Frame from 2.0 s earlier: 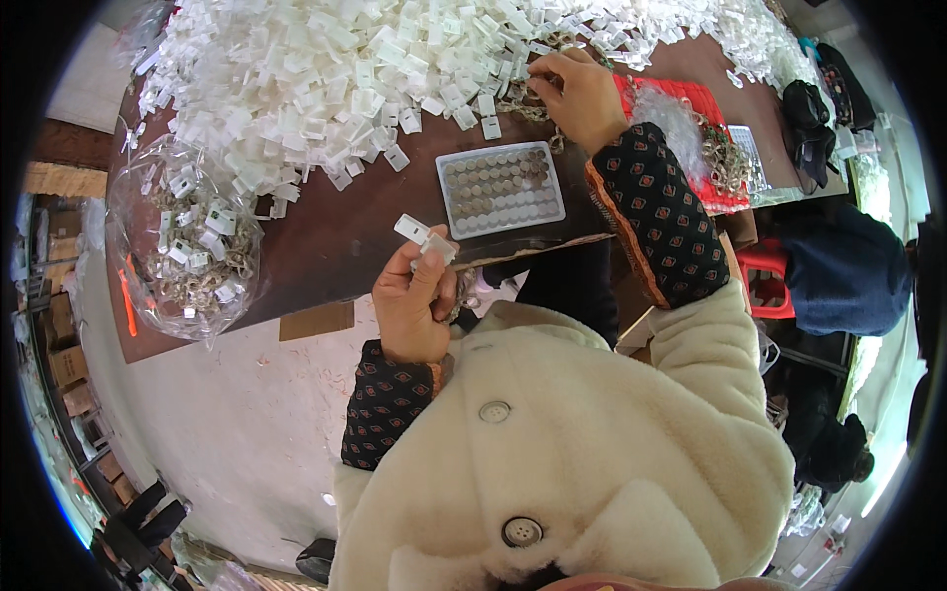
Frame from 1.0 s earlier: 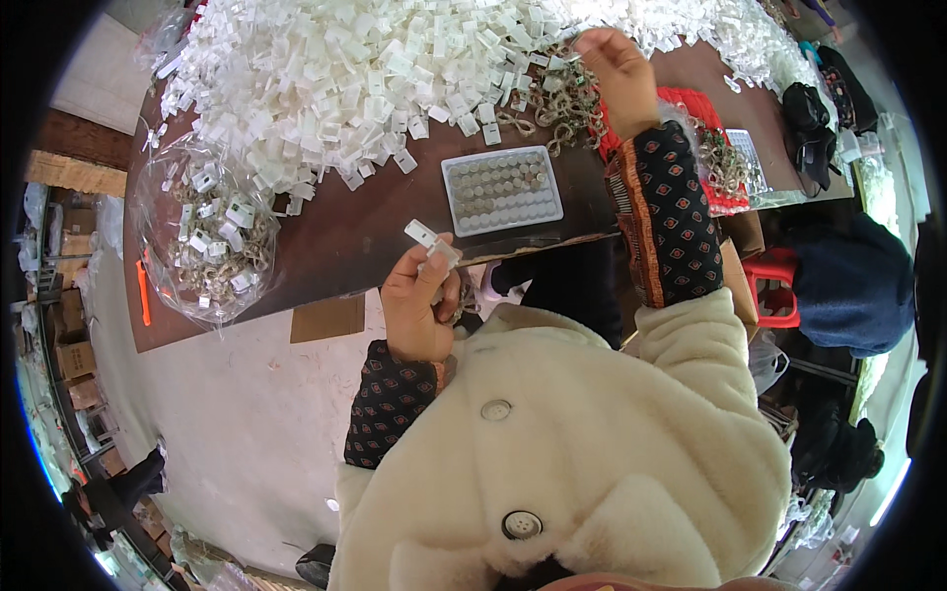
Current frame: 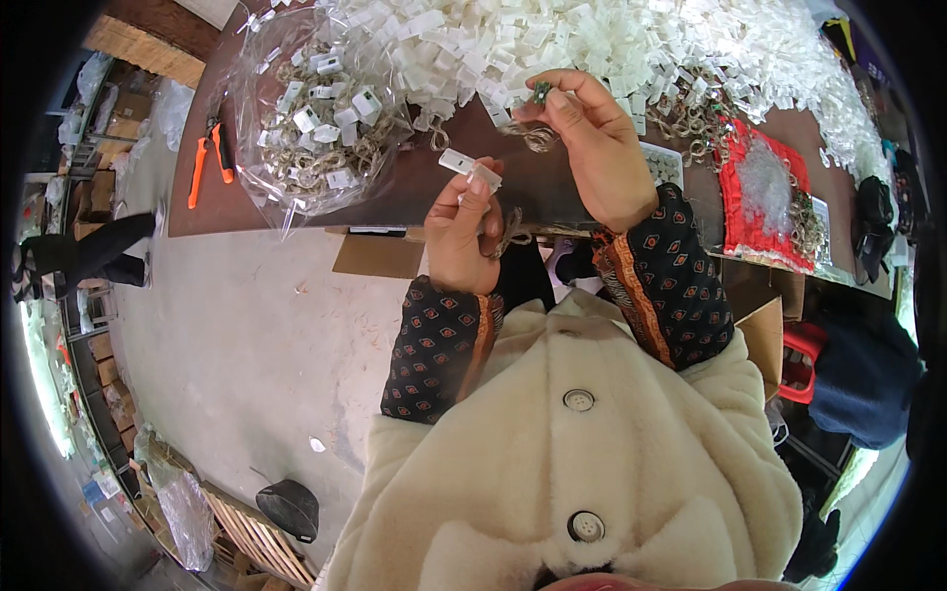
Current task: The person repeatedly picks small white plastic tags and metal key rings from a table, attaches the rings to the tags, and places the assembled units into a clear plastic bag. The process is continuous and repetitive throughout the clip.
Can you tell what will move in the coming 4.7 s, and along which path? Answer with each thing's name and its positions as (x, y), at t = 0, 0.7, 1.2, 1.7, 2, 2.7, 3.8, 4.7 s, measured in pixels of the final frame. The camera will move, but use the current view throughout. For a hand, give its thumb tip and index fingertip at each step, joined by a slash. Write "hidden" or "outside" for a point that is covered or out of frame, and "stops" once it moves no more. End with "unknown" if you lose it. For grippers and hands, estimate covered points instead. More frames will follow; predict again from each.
white plastic hinged tag case: (471, 170) (508, 199) (511, 214) (526, 217) (521, 217) (505, 216) (550, 210) (570, 202)
coiled twine light string: (536, 129) (549, 228) (579, 227) (587, 237) (585, 239) (570, 248) (596, 254) (594, 259)
assembled white tag with coiled string: (511, 232) (510, 243) (526, 249) (511, 252) (507, 251) hidden hidden hidden
left hand: (473, 177)/(486, 163) (529, 224)/(515, 204) (531, 227)/(519, 204) (542, 243)/(521, 228) (540, 244)/(516, 231) (522, 242)/(501, 229) (543, 225)/(545, 220) (565, 214)/(565, 208)
right hand: (552, 96)/(530, 86) (565, 229)/(550, 211) (576, 228)/(579, 212) (577, 237)/(578, 222) (577, 236)/(575, 225) (558, 254)/(554, 232) (573, 252)/(594, 246) (636, 188)/(638, 178)

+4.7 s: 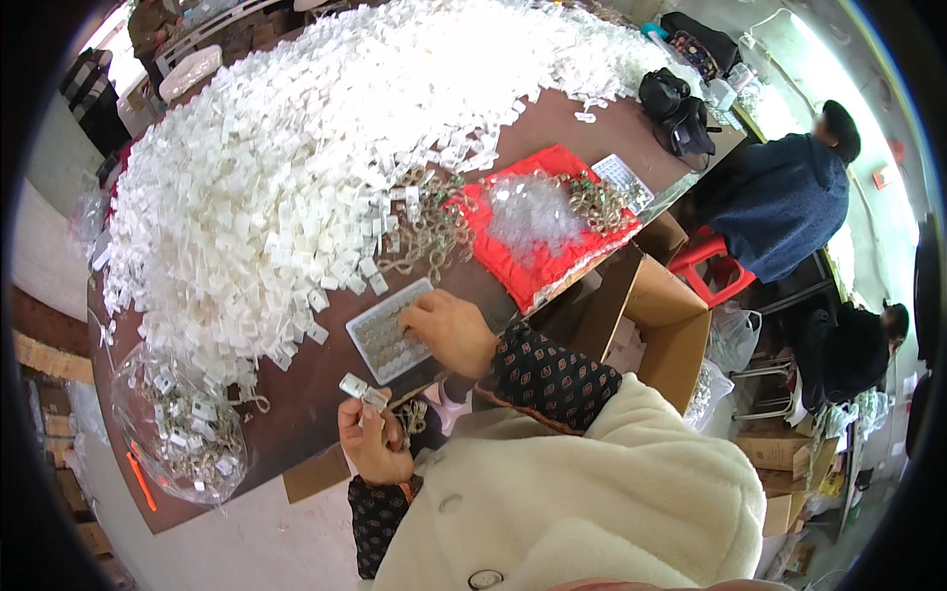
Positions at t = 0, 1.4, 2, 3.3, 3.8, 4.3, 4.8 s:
white plastic hinged tag case: (364, 392) (377, 388) (373, 390) (378, 416) (404, 405) stops
coiled twine light string: (411, 417) (418, 420) (416, 428) (419, 448) (436, 440) (445, 431) (439, 429)
left hand: (365, 404)/(364, 397) (374, 407)/(375, 394) (368, 413)/(375, 400) (358, 427)/(375, 405) (390, 414)/(399, 401) (403, 405)/(407, 396) (398, 410)/(398, 395)
right hand: (415, 330)/(409, 322) (407, 353)/(392, 344) (390, 396)/(378, 391) (400, 417)/(384, 418) (450, 380)/(434, 368) (511, 266)/(509, 262) (420, 389)/(412, 381)

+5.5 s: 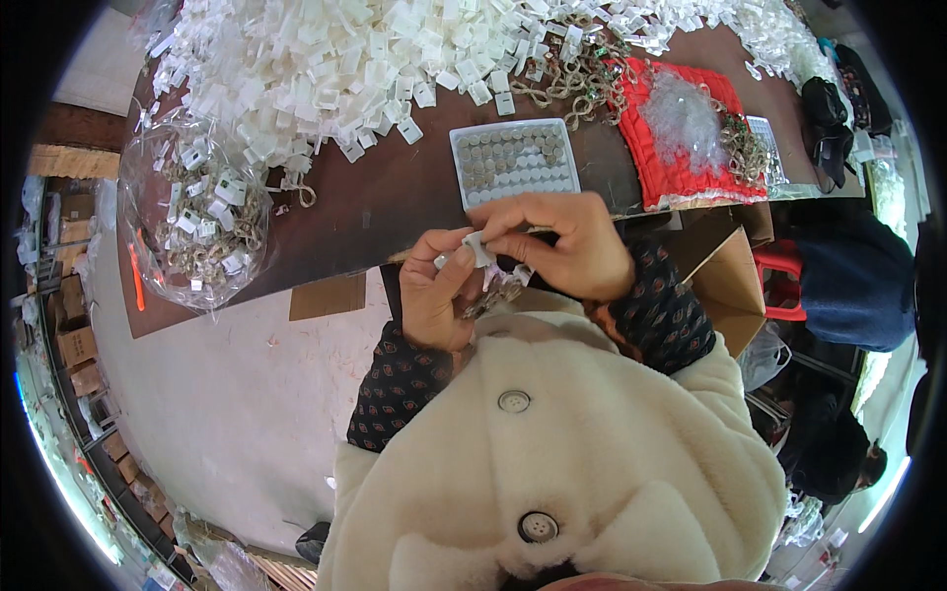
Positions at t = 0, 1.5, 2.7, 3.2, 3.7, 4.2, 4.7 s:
white plastic hinged tag case: (478, 248) (399, 227) hidden hidden hidden hidden hidden
coiled twine light string: (500, 291) (442, 243) hidden hidden hidden hidden hidden
white plastic hinged tag case: hidden hidden (432, 188) (472, 219) (425, 244) (448, 227) (443, 228)
coiled twine light string: hidden hidden (549, 244) (549, 240) (538, 259) (531, 250) (495, 258)
left hand: (462, 250)/(464, 233) (426, 214)/(411, 185) (437, 198)/(417, 171) (476, 245)/(472, 213) (440, 260)/(438, 246) (460, 258)/(443, 245) (441, 261)/(425, 243)
right hand: (504, 236)/(493, 226) (498, 211)/(485, 186) (532, 257)/(533, 246) (542, 244)/(540, 230) (503, 268)/(498, 250) (509, 262)/(506, 245) (483, 268)/(495, 247)

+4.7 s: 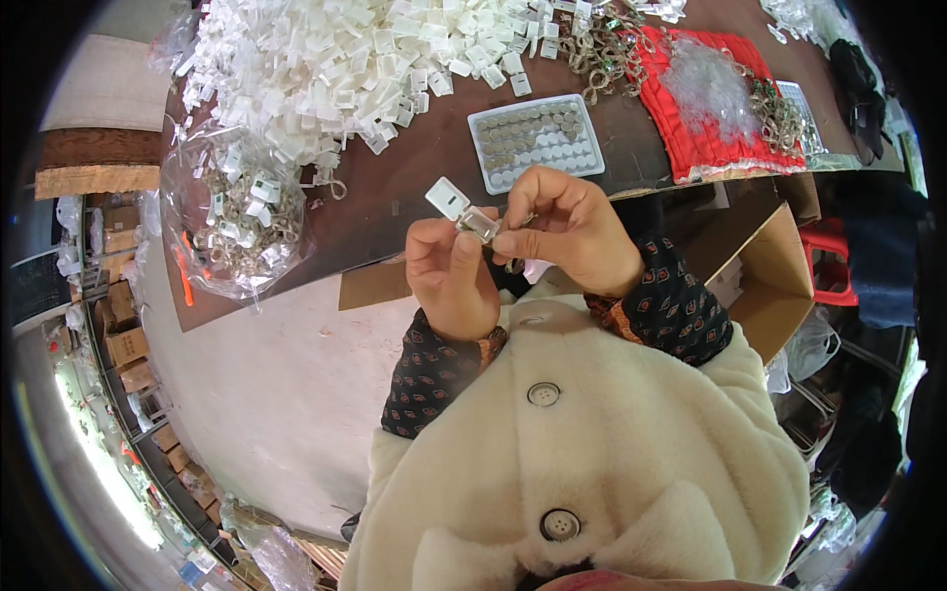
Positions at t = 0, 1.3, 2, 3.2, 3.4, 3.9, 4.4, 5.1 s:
white plastic hinged tag case: (462, 210) (505, 185) (498, 192) (477, 198) (499, 210) (491, 225) (527, 218) (527, 216)
coiled twine light string: (513, 236) (532, 229) (515, 240) (486, 257) (499, 267) (501, 273) (536, 252) (533, 250)
left hand: (460, 242)/(445, 226) (490, 213)/(495, 196) (490, 222)/(490, 208) (457, 219)/(472, 211) (476, 228)/(492, 225) (462, 221)/(497, 197) (503, 218)/(524, 214) (504, 218)/(521, 215)
right hand: (500, 246)/(512, 226) (546, 192)/(541, 182) (522, 209)/(508, 199) (500, 229)/(486, 196) (500, 195)/(489, 186) (514, 238)/(499, 229) (610, 190)/(606, 168) (698, 130)/(700, 122)

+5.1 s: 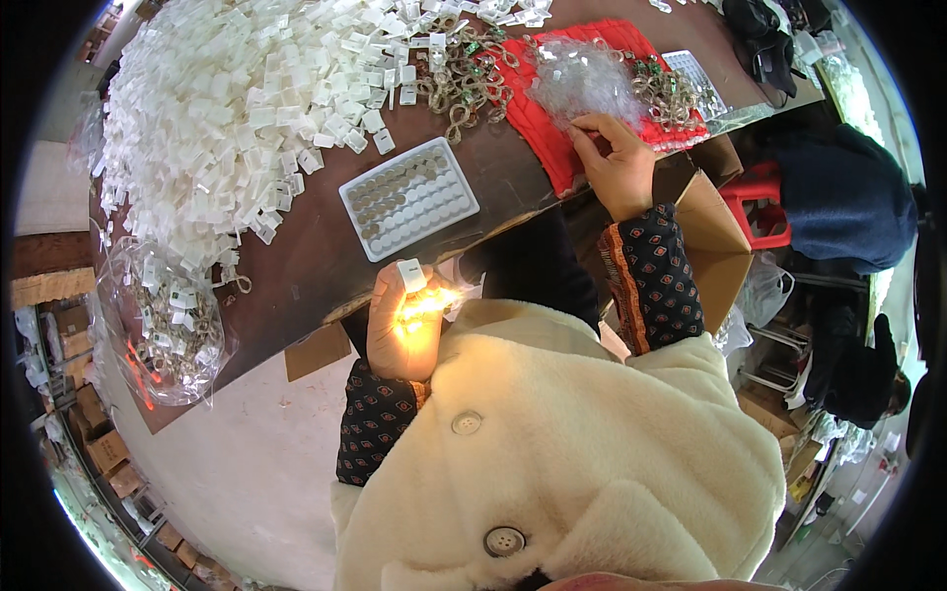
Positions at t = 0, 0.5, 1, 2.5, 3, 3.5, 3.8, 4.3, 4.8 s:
white plastic hinged tag case: (411, 275) (430, 277) (415, 289) hidden hidden hidden hidden hidden hidden
coiled twine light string: (425, 306) (441, 305) (419, 321) (399, 312) (396, 314) (405, 319) (412, 317) hidden hidden
white plastic hinged tag case: hidden hidden hidden (370, 264) (373, 262) (384, 265) (388, 262) (393, 250) (375, 259)
coiled twine light string: hidden hidden hidden (457, 124) (512, 115) (511, 159) (506, 164) (447, 258) (422, 274)
left hand: (389, 284)/(406, 275) (411, 286)/(413, 262) (407, 297)/(398, 281) (373, 274)/(387, 245) (373, 274)/(393, 244) (388, 280)/(401, 249) (393, 279)/(396, 249) (409, 268)/(404, 238) (394, 277)/(385, 268)
right hand: (578, 133)/(579, 124) (454, 263)/(448, 258) (436, 277)/(423, 268) (462, 124)/(465, 107) (521, 105)/(509, 91) (514, 159)/(510, 139) (511, 168)/(508, 156) (435, 260)/(430, 250) (400, 274)/(396, 267)

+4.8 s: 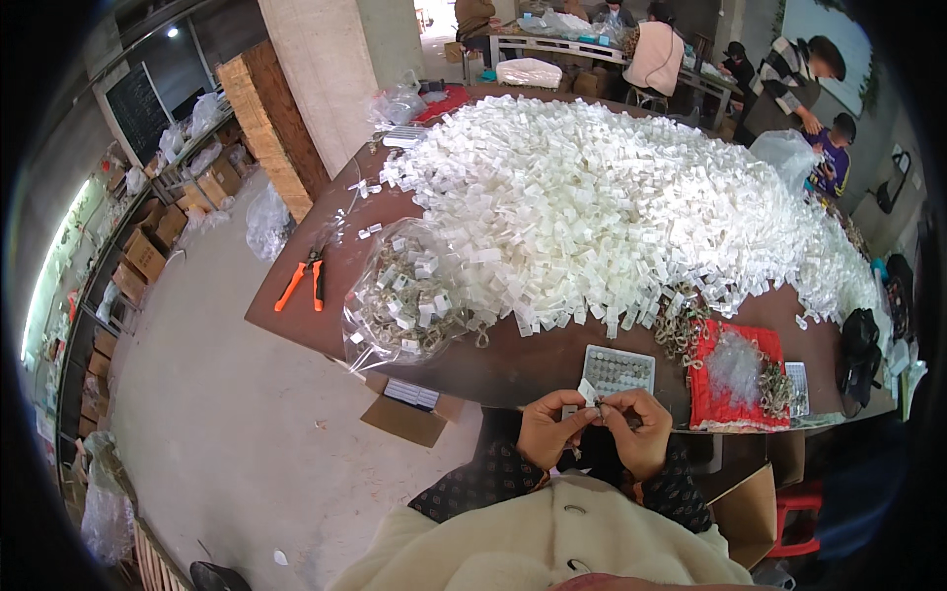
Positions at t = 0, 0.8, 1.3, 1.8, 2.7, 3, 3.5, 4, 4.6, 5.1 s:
coiled twine light string: hidden hidden hidden (559, 460) (541, 458) stops
white plastic hinged tag case: (587, 394) (564, 400) (560, 389) (561, 391) (567, 393) stops
coiled twine light string: (618, 417) (601, 429) (599, 424) (584, 427) (575, 429) (577, 428) (575, 427) (569, 434) (573, 430) (571, 438)
left hand: (590, 411)/(587, 404) (568, 419)/(560, 407) (561, 407)/(551, 396) (553, 402)/(552, 397) (552, 400)/(561, 396) (555, 400)/(561, 394) stops
right hand: (607, 409)/(607, 404) (584, 431)/(584, 414) (581, 422)/(580, 404) (579, 419)/(587, 407) (611, 381)/(612, 372) (603, 389)/(601, 382) (593, 410)/(589, 399) (598, 400)/(594, 386) (595, 395)/(595, 383) (589, 409)/(586, 396)

